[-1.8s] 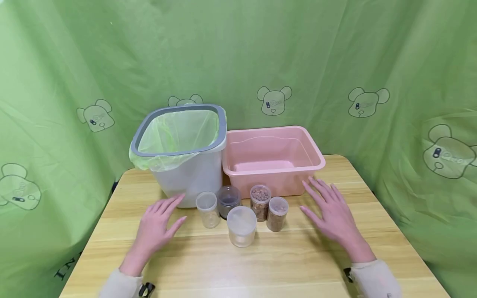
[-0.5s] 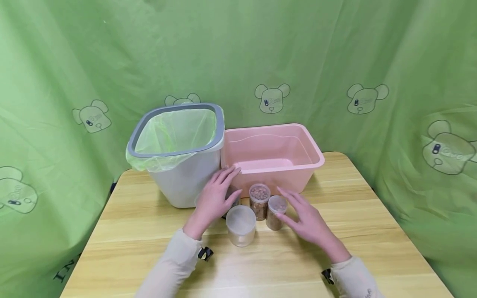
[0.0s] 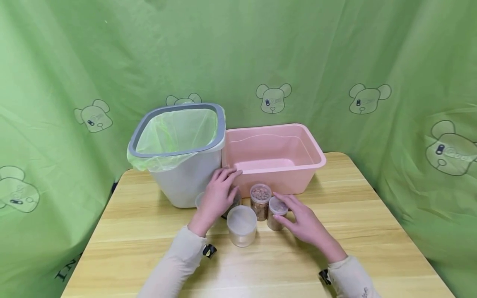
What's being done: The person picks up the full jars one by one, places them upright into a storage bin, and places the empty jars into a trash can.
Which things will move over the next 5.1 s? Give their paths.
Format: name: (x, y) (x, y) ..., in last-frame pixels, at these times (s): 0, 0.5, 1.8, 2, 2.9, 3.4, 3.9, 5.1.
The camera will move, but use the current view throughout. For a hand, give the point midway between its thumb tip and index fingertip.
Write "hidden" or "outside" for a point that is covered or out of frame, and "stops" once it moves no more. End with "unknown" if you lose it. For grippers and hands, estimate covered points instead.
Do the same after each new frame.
slim clear jar of brown food: (277, 213) (277, 213) (286, 206) (289, 199) (295, 169) (291, 156) (282, 146) (273, 156)
right hand: (285, 203) (285, 203) (297, 196) (300, 189) (310, 158) (305, 144) (295, 134) (284, 146)

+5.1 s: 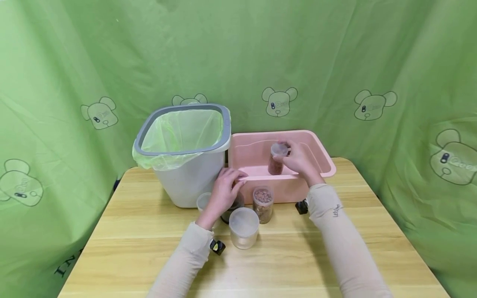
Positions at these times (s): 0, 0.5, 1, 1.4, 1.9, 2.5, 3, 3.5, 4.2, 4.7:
right hand: (288, 149) (287, 154) (285, 160) (285, 162) (285, 154) (283, 173) (278, 194) (274, 196) (274, 195) (279, 196)

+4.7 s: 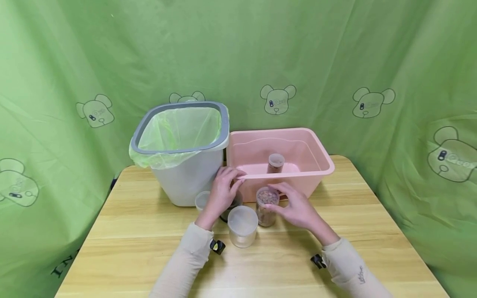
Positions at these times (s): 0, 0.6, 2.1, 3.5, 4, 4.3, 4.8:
clear jar of mixed nuts: (267, 206) (271, 194) (265, 147) (258, 159) (258, 162) stops
right hand: (278, 194) (286, 182) (282, 131) (271, 146) (267, 151) (265, 157) (267, 159)

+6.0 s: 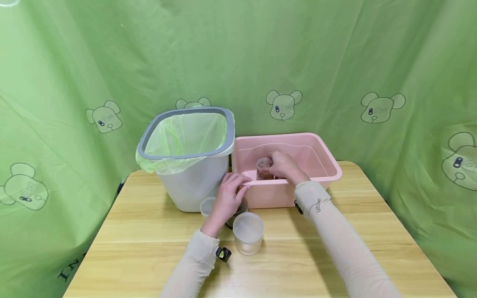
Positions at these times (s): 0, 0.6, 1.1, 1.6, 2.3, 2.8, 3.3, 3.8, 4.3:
left hand: (263, 183) (263, 182) (263, 183) (256, 192) (241, 194) (200, 173) (159, 150) (162, 153) (162, 155)
right hand: (275, 165) (275, 165) (277, 159) (275, 164) (280, 181) (267, 201) (256, 220) (256, 226) (256, 225)

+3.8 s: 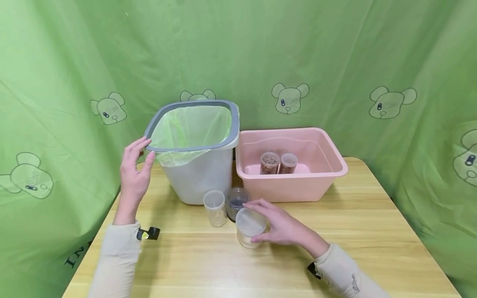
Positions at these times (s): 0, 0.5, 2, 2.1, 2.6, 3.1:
wide empty jar with translucent lid: (251, 227) (251, 228) (245, 189) (243, 184) (230, 154) (217, 118)
right hand: (259, 221) (259, 220) (265, 177) (263, 173) (255, 143) (238, 109)

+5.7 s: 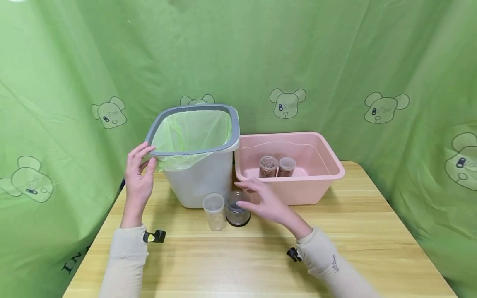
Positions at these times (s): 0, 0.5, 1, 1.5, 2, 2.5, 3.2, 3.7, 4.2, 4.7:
empty clear jar with black lid: (238, 209) (238, 209) (238, 212) (237, 214) (240, 213) (243, 209) (249, 190) (256, 172) (257, 149) (243, 126)
right hand: (249, 192) (247, 203) (248, 206) (246, 208) (250, 205) (253, 200) (263, 183) (274, 163) (282, 138) (271, 117)

